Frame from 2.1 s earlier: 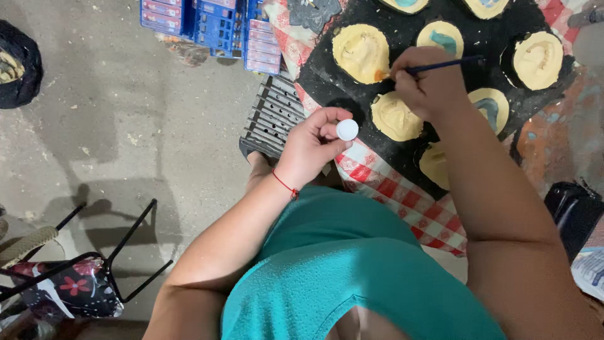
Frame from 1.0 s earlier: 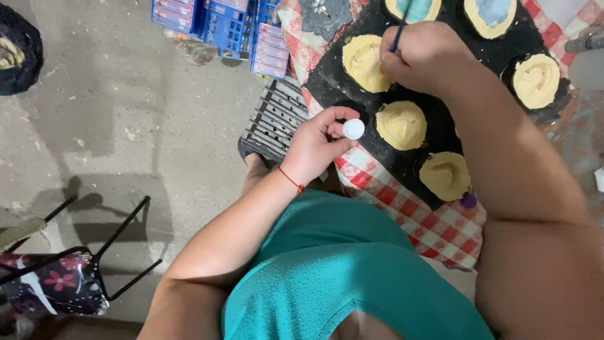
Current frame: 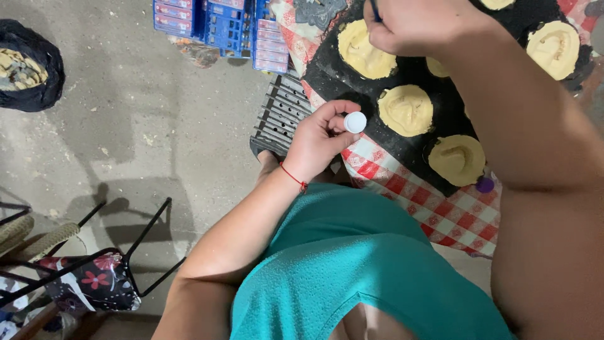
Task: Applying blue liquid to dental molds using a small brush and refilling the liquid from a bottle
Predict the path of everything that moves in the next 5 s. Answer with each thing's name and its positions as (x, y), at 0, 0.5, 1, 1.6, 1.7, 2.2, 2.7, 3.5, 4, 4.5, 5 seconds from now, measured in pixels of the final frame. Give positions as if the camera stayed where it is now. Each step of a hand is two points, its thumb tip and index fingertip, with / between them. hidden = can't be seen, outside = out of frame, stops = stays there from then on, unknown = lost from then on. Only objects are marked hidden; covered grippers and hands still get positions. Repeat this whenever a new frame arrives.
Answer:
small white plastic cap: (355, 122) (356, 124) (357, 128) (360, 131) (360, 131) (348, 111) (352, 106) (351, 112) stops
blue-handled paintbrush: (376, 11) (407, 7) (426, 38) (415, 35) (414, 34) (436, 73) (418, 136) (407, 12) (402, 8) (417, 24) (423, 74)
left hand: (359, 138)/(358, 111) (360, 140)/(360, 113) (359, 144)/(361, 116) (362, 146)/(363, 119) (362, 146)/(364, 120) (353, 127)/(350, 98) (356, 122)/(351, 92) (355, 127)/(353, 100) stops
right hand: (384, 28)/(389, 36) (392, 18)/(401, 33) (395, 31)/(391, 32) (385, 32)/(382, 33) (388, 27)/(380, 25) (413, 70)/(399, 67) (382, 123)/(368, 121) (384, 26)/(383, 28) (382, 22)/(383, 23) (390, 32)/(390, 42) (387, 67)/(382, 72)

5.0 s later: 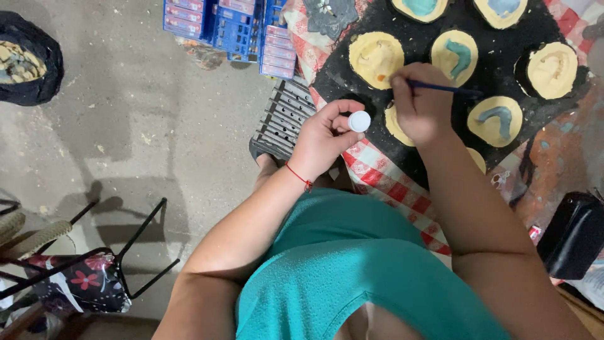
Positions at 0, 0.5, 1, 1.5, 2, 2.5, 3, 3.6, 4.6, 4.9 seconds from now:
blue-handled paintbrush: (431, 86) (430, 143) (445, 64) (418, 26) (436, 26) (427, 33) (409, 20) (413, 20) (437, 42) (428, 53)
right hand: (396, 78)/(391, 83) (392, 134)/(387, 130) (414, 58)/(405, 67) (390, 42)/(395, 51) (403, 39)/(404, 52) (397, 40)/(397, 53) (392, 33)/(393, 34) (395, 30)/(400, 31) (401, 48)/(399, 62) (393, 58)/(390, 66)

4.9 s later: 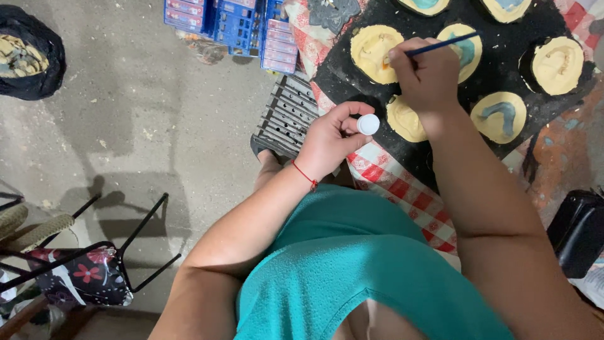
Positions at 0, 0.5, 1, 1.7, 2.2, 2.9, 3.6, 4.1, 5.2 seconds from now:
blue-handled paintbrush: (431, 47) (437, 34) (417, 30) (415, 32) (398, 12) (473, 22) (432, 91) (434, 73) (442, 59)
right hand: (395, 52)/(392, 61) (407, 36)/(399, 39) (389, 42)/(388, 49) (380, 33)/(376, 42) (379, 18)/(373, 24) (447, 21)/(441, 27) (401, 72)/(394, 79) (398, 66)/(389, 68) (414, 61)/(410, 72)

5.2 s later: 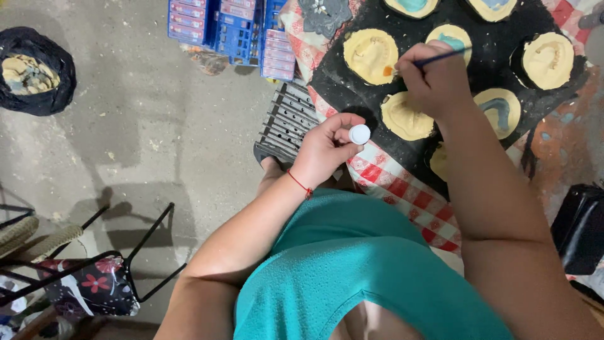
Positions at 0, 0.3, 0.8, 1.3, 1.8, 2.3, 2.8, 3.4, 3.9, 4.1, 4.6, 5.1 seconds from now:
small white plastic cap: (360, 134) (362, 135) (359, 137) (359, 137) (359, 139) (360, 140) (358, 140) (357, 131) (349, 105) (353, 99) (358, 91) (359, 85)
blue-handled paintbrush: (430, 59) (397, 35) (401, 18) (405, 22) (388, 33) (385, 26) (414, 14) (451, 44) (460, 109) (426, 145) (437, 115) outside
left hand: (362, 149)/(364, 124) (364, 150)/(365, 124) (362, 152)/(364, 127) (361, 151)/(363, 127) (361, 153)/(363, 128) (361, 154)/(364, 130) (359, 155)/(362, 131) (361, 145)/(361, 122) (352, 122)/(349, 91) (355, 116)/(355, 84) (360, 107)/(363, 77) (362, 102)/(363, 74)
right hand: (404, 63)/(401, 73) (383, 46)/(387, 45) (388, 33)/(389, 33) (382, 35)/(384, 39) (369, 43)/(369, 44) (362, 39)/(365, 40) (412, 1)/(405, 16) (422, 43)/(412, 43) (420, 86)/(408, 85) (390, 119)/(376, 110) (391, 88)/(381, 87) outside

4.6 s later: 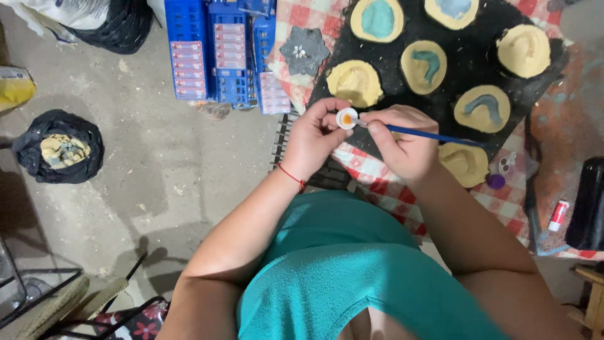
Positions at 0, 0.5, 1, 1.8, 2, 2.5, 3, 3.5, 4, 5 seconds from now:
small white plastic cap: (346, 118) (346, 113) (351, 120) (348, 121) (349, 121) (351, 120) (350, 100) (354, 102) (350, 114) (347, 120)
blue-handled paintbrush: (415, 133) outside outside outside outside (444, 20) (468, 39) (416, 96) outside outside
left hand: (351, 132)/(348, 106) (352, 127)/(347, 103) (356, 134)/(354, 110) (352, 135)/(349, 110) (354, 136)/(350, 110) (356, 135)/(353, 110) (355, 115)/(350, 91) (360, 114)/(354, 89) (355, 129)/(350, 105) (351, 134)/(349, 110)
right hand: (370, 118)/(362, 118) outside/(400, 5) outside outside outside/(397, 2) (408, 21)/(414, 36) (422, 33)/(412, 31) (371, 92)/(366, 98) (394, 1)/(398, 17) outside/(385, 11)

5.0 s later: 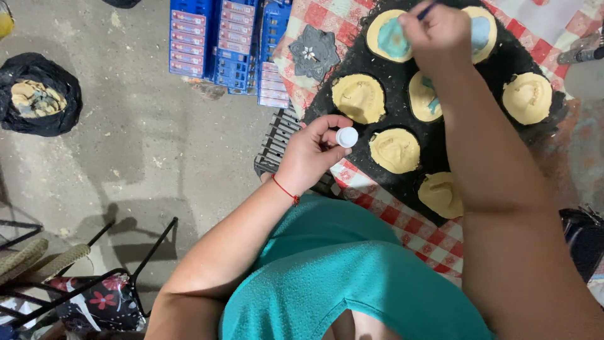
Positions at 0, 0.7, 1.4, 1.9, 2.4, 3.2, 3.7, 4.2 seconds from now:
small white plastic cap: (347, 137) (348, 140) (344, 142) (343, 142) (345, 145) (346, 145) (348, 147) (347, 151)
blue-handled paintbrush: (424, 12) (423, 6) (389, 4) outside (399, 8) (456, 3) (457, 55) (482, 27)
left hand: (349, 152)/(350, 128) (349, 155)/(351, 129) (347, 157)/(348, 132) (345, 157)/(346, 133) (346, 159)/(347, 134) (347, 161)/(348, 136) (349, 161)/(351, 138) (348, 165)/(350, 143)
right hand: (404, 18)/(404, 31) (402, 7)/(401, 24) (372, 9)/(403, 30) outside/(412, 32) outside/(385, 7) (425, 3)/(431, 16) (430, 39)/(419, 41) (440, 29)/(433, 35)

